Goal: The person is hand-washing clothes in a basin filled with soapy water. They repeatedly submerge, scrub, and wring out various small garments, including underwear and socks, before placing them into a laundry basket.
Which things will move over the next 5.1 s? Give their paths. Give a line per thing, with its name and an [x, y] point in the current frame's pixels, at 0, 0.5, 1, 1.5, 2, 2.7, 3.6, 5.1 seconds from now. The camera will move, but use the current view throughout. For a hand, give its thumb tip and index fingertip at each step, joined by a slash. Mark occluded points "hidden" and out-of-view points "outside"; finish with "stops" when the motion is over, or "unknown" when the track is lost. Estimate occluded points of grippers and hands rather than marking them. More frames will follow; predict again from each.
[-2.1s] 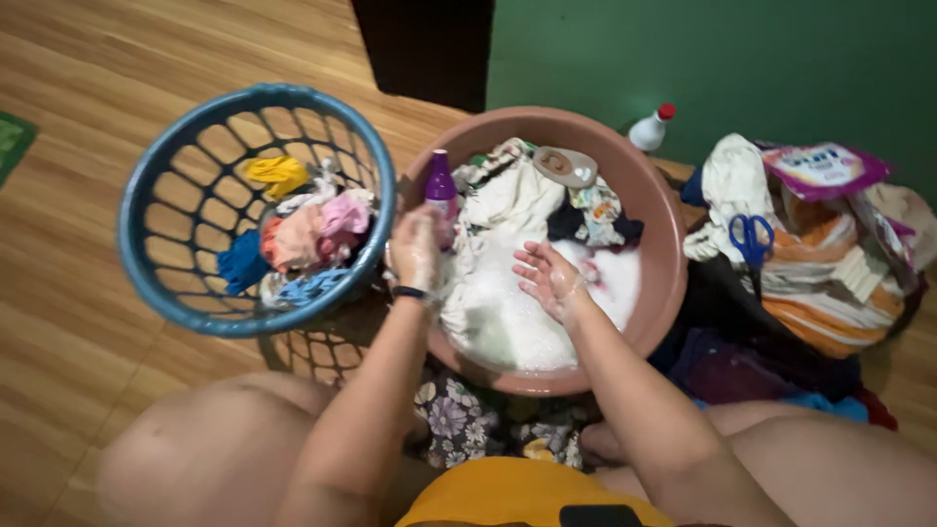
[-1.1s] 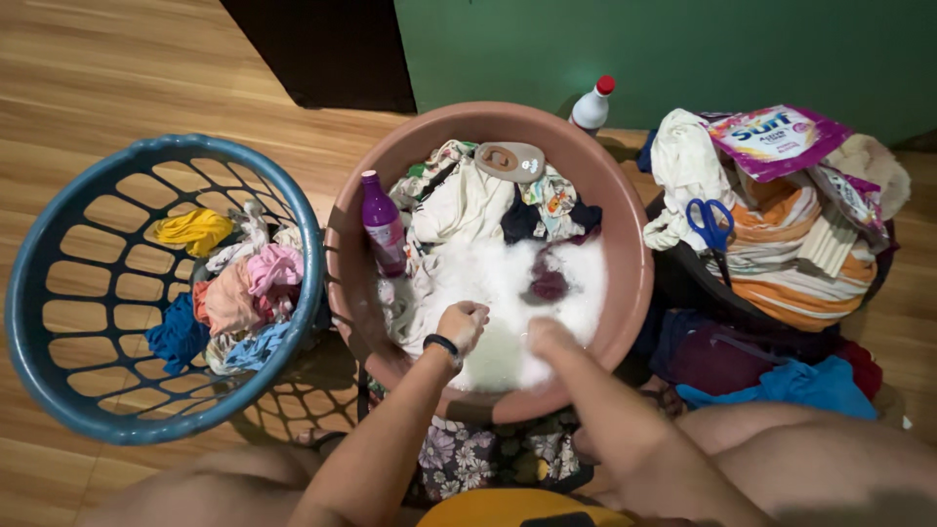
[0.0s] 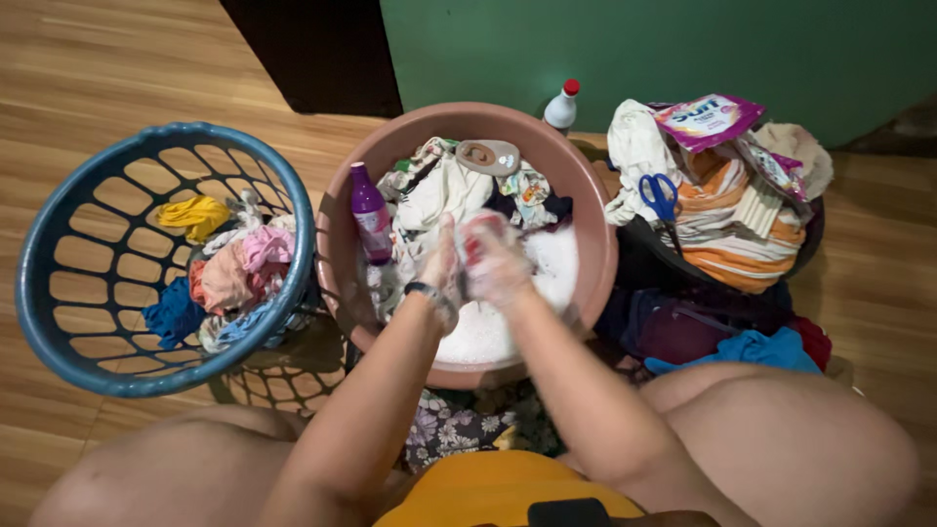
small red patterned garment: [477, 246] [473, 264] [481, 264] [502, 265] [507, 233] [504, 252] [498, 297] [484, 313]
small light blue cloth: hidden hidden [418, 275] [448, 288] [474, 328] hidden hidden hidden
left hand: [447, 217]/[479, 231] [461, 240]/[468, 248] [424, 242]/[432, 232] [469, 255]/[468, 253] [520, 201]/[527, 201] [491, 252]/[499, 258] [509, 291]/[513, 297] [468, 248]/[468, 261]
right hand: [477, 228]/[485, 217] [472, 233]/[467, 241] [526, 219]/[520, 225] [519, 223]/[513, 231] [505, 251]/[505, 231] [496, 235]/[496, 235] [494, 219]/[479, 217] [475, 275]/[470, 281]

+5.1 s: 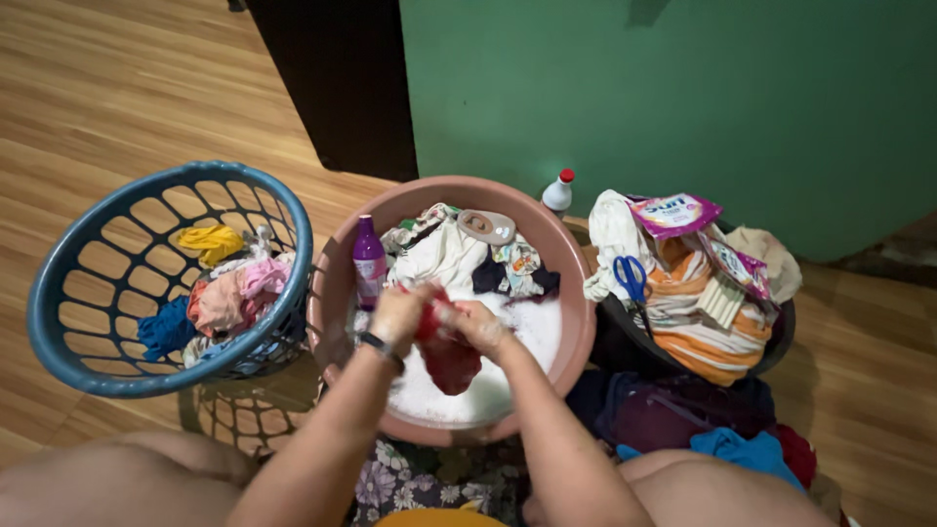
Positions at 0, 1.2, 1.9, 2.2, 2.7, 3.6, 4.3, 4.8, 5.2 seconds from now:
small red patterned garment: [445, 344] [449, 359] [433, 315] [455, 341] [447, 353] [443, 315] [446, 329] [473, 303] [445, 329]
left hand: [439, 280]/[438, 293] [449, 302]/[454, 327] [426, 307]/[440, 315] [457, 324]/[462, 333] [461, 347]/[459, 350] [417, 288]/[435, 297] [450, 295]/[465, 306] [445, 295]/[454, 318] [457, 298]/[466, 320]
right hand: [441, 306]/[438, 313] [462, 284]/[447, 294] [419, 293]/[421, 297] [463, 290]/[463, 297] [467, 276]/[463, 289] [477, 287]/[469, 278] [450, 291]/[449, 295] [504, 259]/[489, 269] [425, 309]/[428, 297]

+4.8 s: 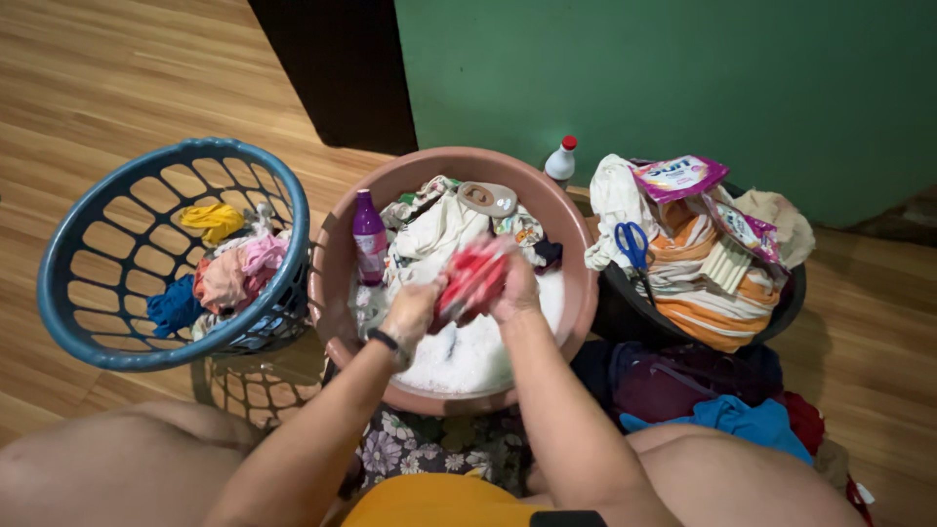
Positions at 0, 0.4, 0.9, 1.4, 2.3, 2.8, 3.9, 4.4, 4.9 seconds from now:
small red patterned garment: [471, 283] [447, 309] [448, 325] [438, 319] [461, 315] [456, 310] [448, 318] [435, 316] [446, 327]
left hand: [444, 275]/[453, 298] [457, 279]/[466, 300] [452, 290]/[461, 310] [456, 296]/[463, 312] [464, 292]/[471, 301] [447, 276]/[462, 277] [432, 258]/[453, 268] [433, 275]/[447, 286] [453, 292]/[458, 307]
right hand: [502, 238]/[487, 248] [427, 289]/[430, 277] [464, 258]/[460, 275] [423, 280]/[419, 273] [460, 273]/[460, 279] [481, 254]/[482, 275] [420, 282]/[420, 273] [426, 289]/[426, 282] [459, 275]/[455, 277]

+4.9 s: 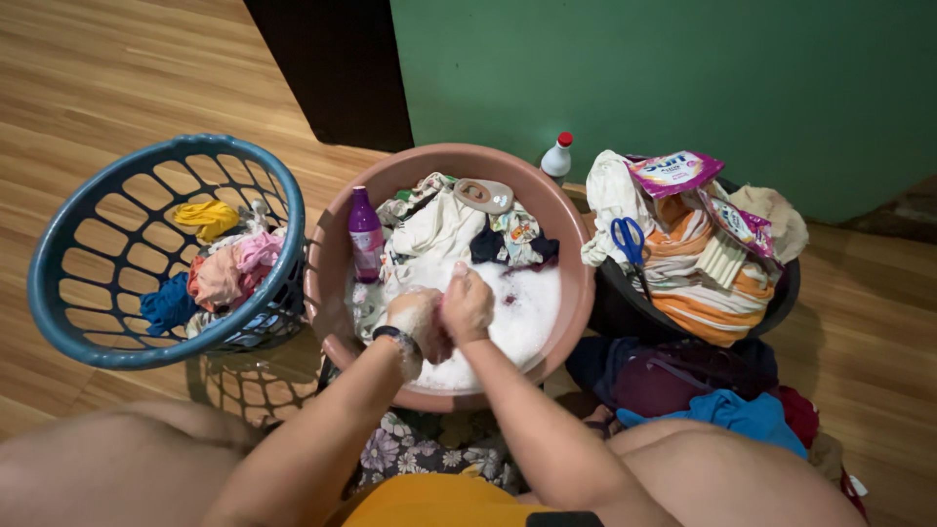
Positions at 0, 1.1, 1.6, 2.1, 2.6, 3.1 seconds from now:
small red patterned garment: [441, 325] [465, 329] [436, 313] [436, 353] [442, 360] [430, 300]
left hand: [447, 290]/[453, 305] [442, 291]/[453, 309] [423, 268]/[433, 290] [456, 301]/[459, 312] [473, 346]/[476, 354] [379, 264]/[400, 268]
right hand: [453, 273]/[449, 275] [423, 284]/[423, 296] [441, 267]/[438, 283] [437, 284]/[438, 276] [396, 303]/[411, 300] [460, 289]/[449, 276]

